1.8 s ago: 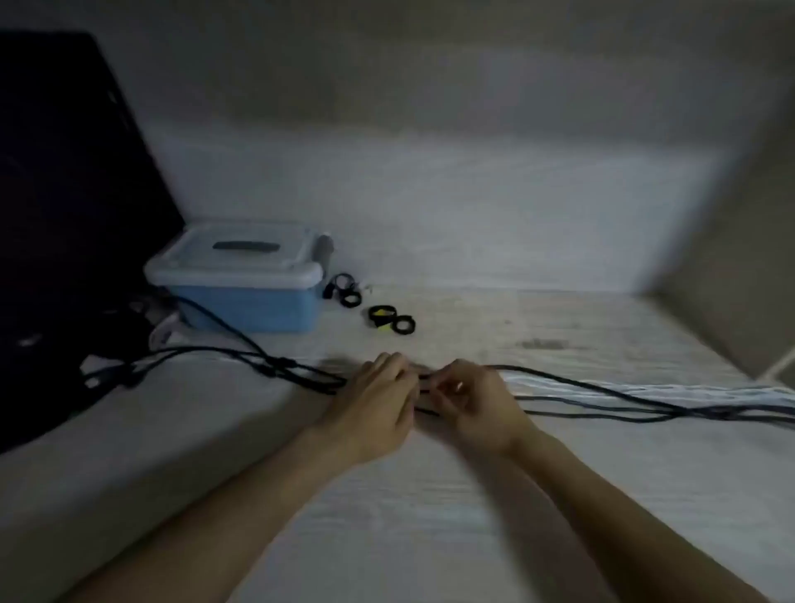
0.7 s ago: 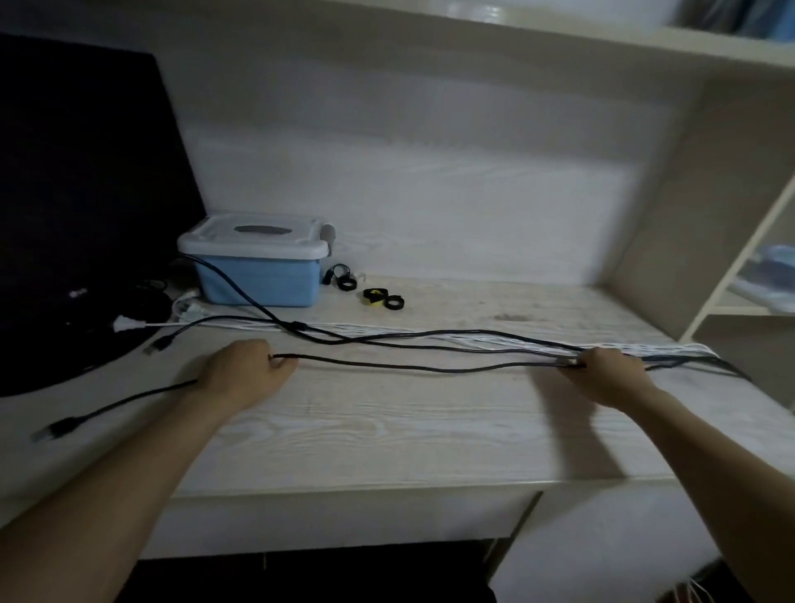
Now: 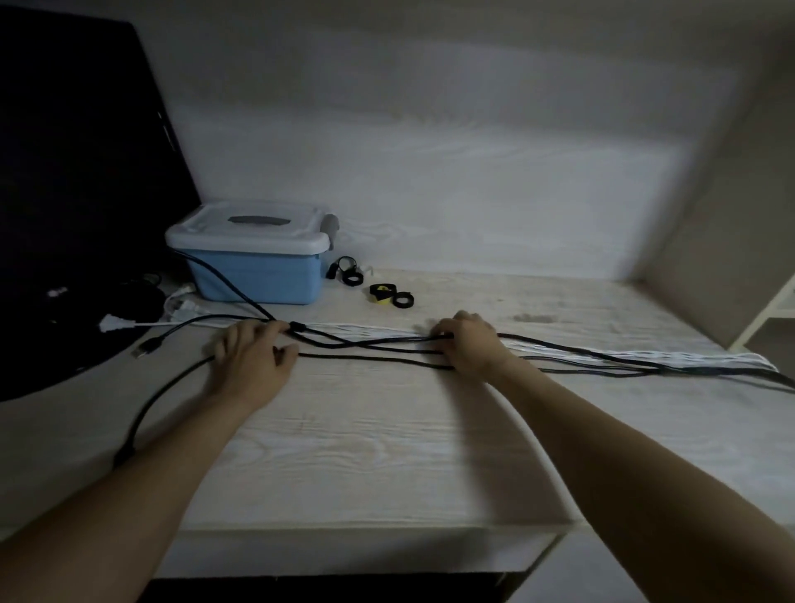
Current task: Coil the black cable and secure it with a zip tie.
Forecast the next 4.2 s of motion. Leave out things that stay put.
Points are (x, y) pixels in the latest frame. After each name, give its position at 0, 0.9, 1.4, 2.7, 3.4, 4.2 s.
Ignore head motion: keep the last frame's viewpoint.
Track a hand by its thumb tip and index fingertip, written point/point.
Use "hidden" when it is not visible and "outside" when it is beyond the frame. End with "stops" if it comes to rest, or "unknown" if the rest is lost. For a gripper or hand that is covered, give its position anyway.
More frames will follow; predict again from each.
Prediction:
thick black HDMI cable: (478, 334) (488, 245) (544, 279) outside outside outside
left hand: (292, 343)/(283, 325) (273, 307)/(267, 304) (334, 239)/(305, 265) outside (454, 498)/(492, 554) outside
right hand: (439, 340)/(434, 328) (535, 257)/(539, 261) (776, 344)/outside outside (568, 554)/outside outside

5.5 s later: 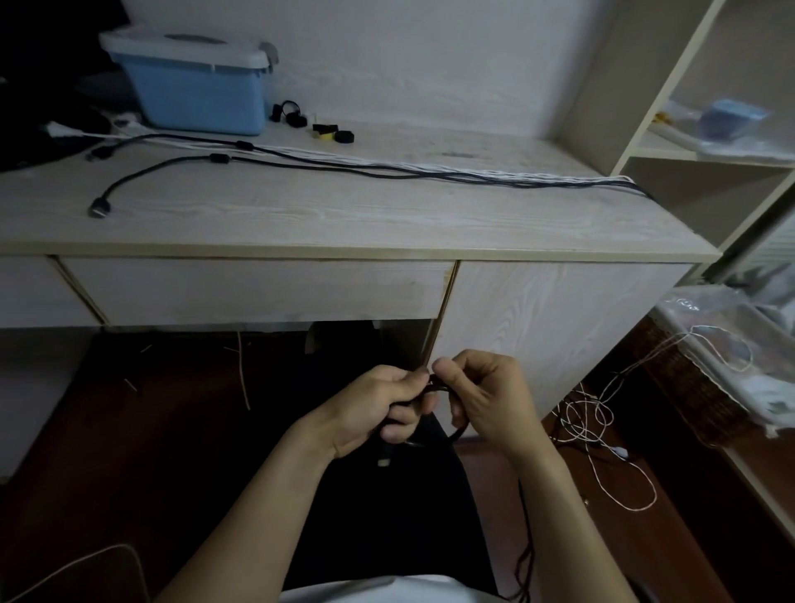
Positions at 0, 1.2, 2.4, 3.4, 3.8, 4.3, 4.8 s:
thick black HDMI cable: (435, 398) (372, 387) (389, 418) (303, 367) (344, 395) (387, 423) (384, 414)
left hand: (427, 367)/(426, 403) (360, 352)/(375, 365) (379, 386)/(377, 416) (255, 338)/(280, 349) (353, 355)/(365, 379) (395, 382)/(393, 443) (357, 366)/(369, 391)
right hand: (437, 361)/(439, 387) (389, 425)/(372, 404) (386, 377)/(407, 398) (371, 446)/(384, 469) (355, 456)/(369, 458) (390, 418)/(410, 384) (418, 376)/(400, 392)

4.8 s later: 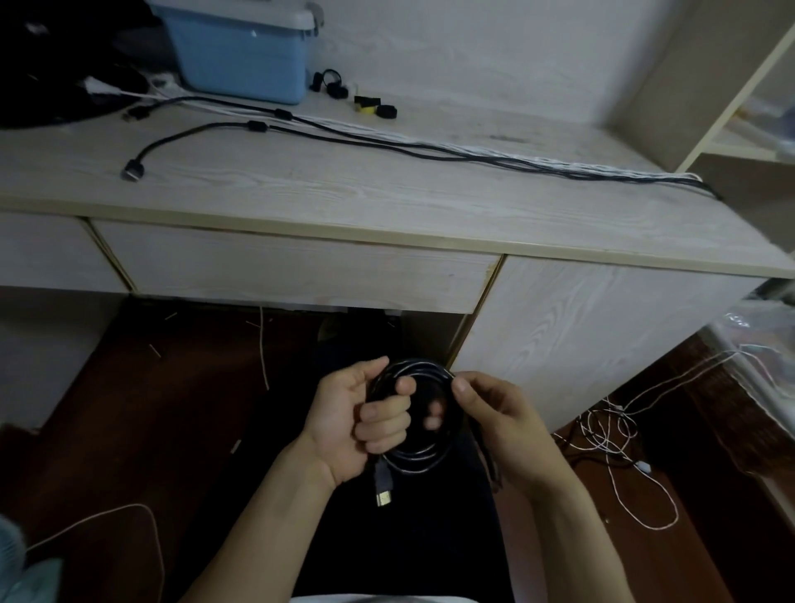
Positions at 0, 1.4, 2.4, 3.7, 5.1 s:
thick black HDMI cable: (416, 415) (362, 374) (371, 360) (334, 364) (382, 392)
left hand: (390, 361)/(404, 390) (355, 322)/(364, 338) (324, 308)/(330, 355) (298, 319)/(316, 334) (387, 350)/(370, 388)
right hand: (456, 378)/(434, 392) (382, 440)/(398, 475) (556, 346)/(513, 389) (407, 442)/(409, 461) (477, 374)/(468, 380)

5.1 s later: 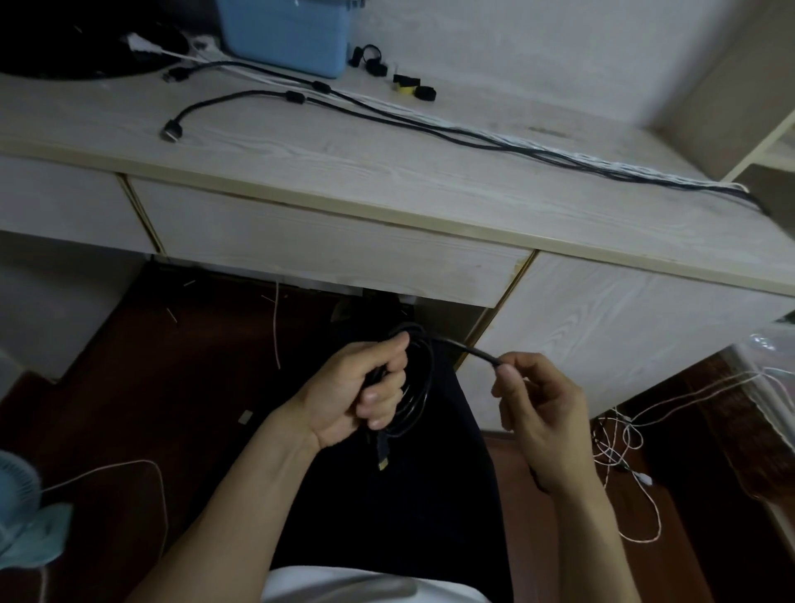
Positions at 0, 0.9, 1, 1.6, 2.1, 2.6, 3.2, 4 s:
thick black HDMI cable: (404, 377) (421, 369) (425, 371) (404, 371) (372, 343) (422, 359) (444, 434) (404, 377)
left hand: (413, 334)/(392, 371) (377, 310)/(375, 374) (384, 311)/(388, 369) (376, 321)/(363, 367) (323, 301)/(335, 349) (423, 306)/(437, 349) (470, 409)/(438, 441) (402, 327)/(392, 370)
right hand: (501, 368)/(490, 373) (477, 349)/(433, 388) (485, 350)/(442, 399) (490, 403)/(520, 435) (476, 388)/(479, 419) (418, 436)/(428, 444) (483, 458)/(490, 419) (481, 366)/(464, 373)

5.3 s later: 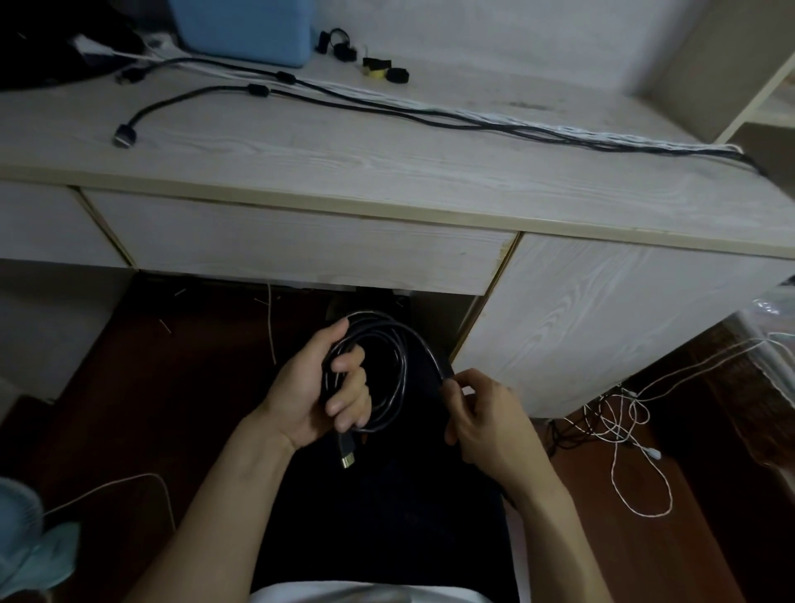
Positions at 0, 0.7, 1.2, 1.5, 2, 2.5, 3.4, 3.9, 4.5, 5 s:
thick black HDMI cable: (375, 370) (336, 344) (361, 359) (396, 400) (373, 365) (362, 364) (365, 371) (346, 360) (400, 403) (378, 379)
left hand: (350, 322)/(338, 373) (303, 281)/(316, 307) (368, 319)/(375, 352) (419, 372)/(404, 413) (369, 339)/(333, 365) (367, 331)/(354, 360) (347, 325)/(333, 365) (331, 303)/(339, 325) (427, 386)/(412, 433) (388, 350)/(353, 384)
right hand: (447, 379)/(441, 398) (433, 398)/(424, 371) (403, 403)/(396, 406) (400, 414)/(424, 399) (499, 377)/(498, 391) (556, 368)/(551, 365) (534, 353)/(521, 374) (427, 413)/(434, 443) (406, 419)/(420, 412) (491, 399)/(495, 407)

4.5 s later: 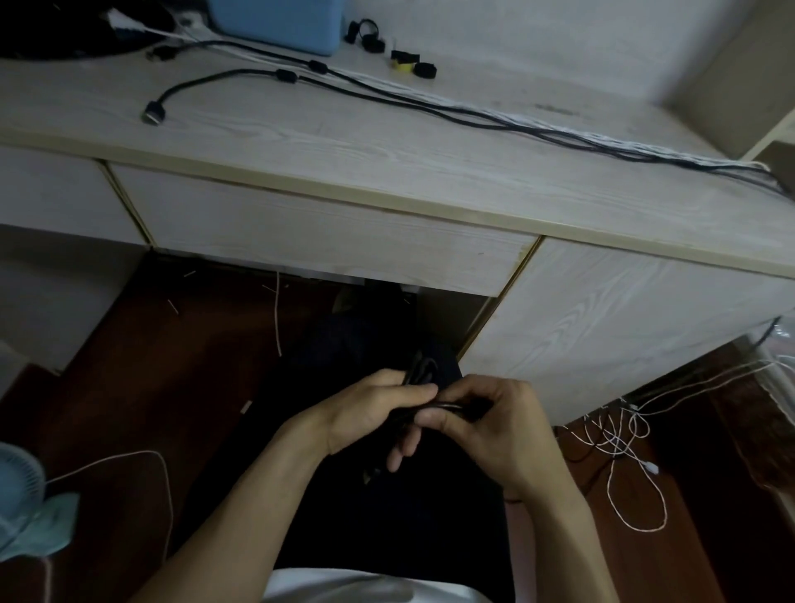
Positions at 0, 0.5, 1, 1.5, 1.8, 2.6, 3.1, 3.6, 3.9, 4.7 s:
thick black HDMI cable: (412, 398) (389, 372) (372, 365) (411, 401) (414, 395) (427, 385) (430, 425) (433, 425) (431, 405) (370, 349)
left hand: (440, 383)/(422, 429) (404, 344)/(367, 376) (380, 326)/(365, 354) (418, 366)/(398, 401) (421, 358)/(413, 415) (418, 357)/(406, 387) (440, 409)/(439, 401) (434, 408)/(419, 428) (405, 334)/(402, 391) (324, 300)/(326, 334)
right hand: (419, 414)/(432, 408) (499, 401)/(503, 409) (470, 396)/(481, 363) (451, 366)/(446, 361) (480, 356)/(482, 349) (434, 375)/(435, 353) (440, 389)/(447, 382) (432, 408)/(442, 373) (440, 372)/(442, 350) (436, 399)/(457, 364)

